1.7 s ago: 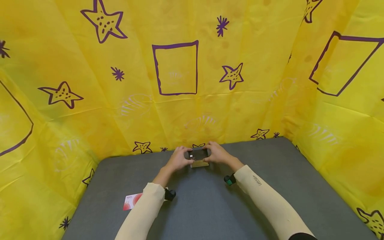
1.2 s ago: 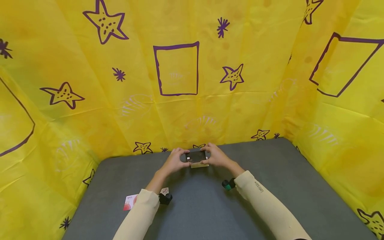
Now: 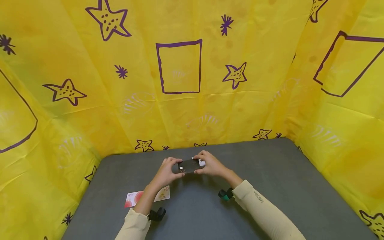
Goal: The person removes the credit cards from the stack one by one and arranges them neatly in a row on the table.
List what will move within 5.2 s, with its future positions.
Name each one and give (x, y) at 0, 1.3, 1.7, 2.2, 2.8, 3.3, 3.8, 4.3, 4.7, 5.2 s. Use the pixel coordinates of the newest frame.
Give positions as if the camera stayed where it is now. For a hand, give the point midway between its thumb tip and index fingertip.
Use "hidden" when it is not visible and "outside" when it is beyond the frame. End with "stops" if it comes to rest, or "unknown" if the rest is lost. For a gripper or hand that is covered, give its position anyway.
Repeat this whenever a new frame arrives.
black credit card: (189, 166) (182, 176) (181, 180) (181, 185) (180, 190) stops
left hand: (181, 169) (174, 180) (174, 184) (173, 189) (173, 194) (171, 195) stops
right hand: (191, 167) (184, 179) (183, 182) (183, 186) (183, 191) stops

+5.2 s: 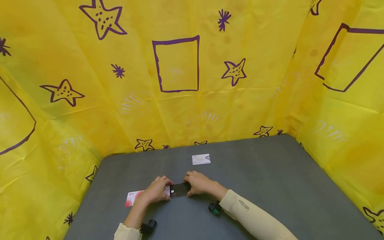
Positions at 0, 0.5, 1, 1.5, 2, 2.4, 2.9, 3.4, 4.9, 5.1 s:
left hand: (169, 195) (169, 195) (168, 194) (172, 188) (176, 174) (181, 167) (186, 162) (191, 161) (194, 162) (194, 162)
right hand: (183, 193) (183, 193) (183, 192) (185, 186) (190, 177) (195, 171) (199, 162) (202, 158) stops

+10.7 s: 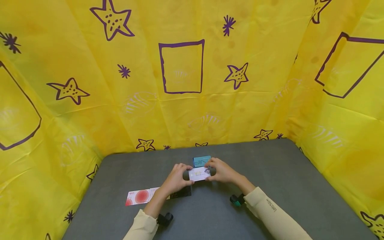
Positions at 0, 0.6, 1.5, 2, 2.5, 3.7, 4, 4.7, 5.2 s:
white patterned credit card: (199, 173) (201, 179) (201, 182) (201, 182) (202, 186) stops
left hand: (191, 177) (192, 183) (193, 186) (193, 187) (193, 190) (193, 192) (192, 192) (192, 189) (191, 182)
right hand: (202, 176) (203, 181) (203, 184) (204, 185) (205, 189) (204, 191) (204, 191) (204, 186) (207, 175)

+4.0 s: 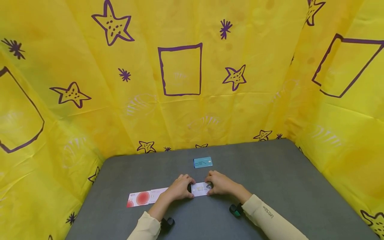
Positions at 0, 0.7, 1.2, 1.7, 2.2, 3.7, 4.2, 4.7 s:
left hand: (193, 193) (192, 190) (191, 182) (193, 172) (194, 166) stops
right hand: (204, 191) (204, 187) (207, 175) (207, 167) (206, 164) stops

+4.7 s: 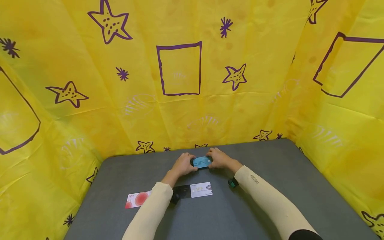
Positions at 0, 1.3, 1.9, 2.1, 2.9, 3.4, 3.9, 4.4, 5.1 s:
turquoise credit card: (202, 162) (203, 163) (206, 165) (207, 166) (212, 171) (216, 176) (219, 181) (220, 183) (221, 185)
left hand: (195, 165) (196, 165) (198, 168) (200, 169) (205, 175) (209, 179) (211, 185) (212, 187) (213, 189)
right hand: (205, 163) (207, 164) (209, 167) (210, 168) (216, 173) (219, 178) (223, 182) (224, 185) (224, 187)

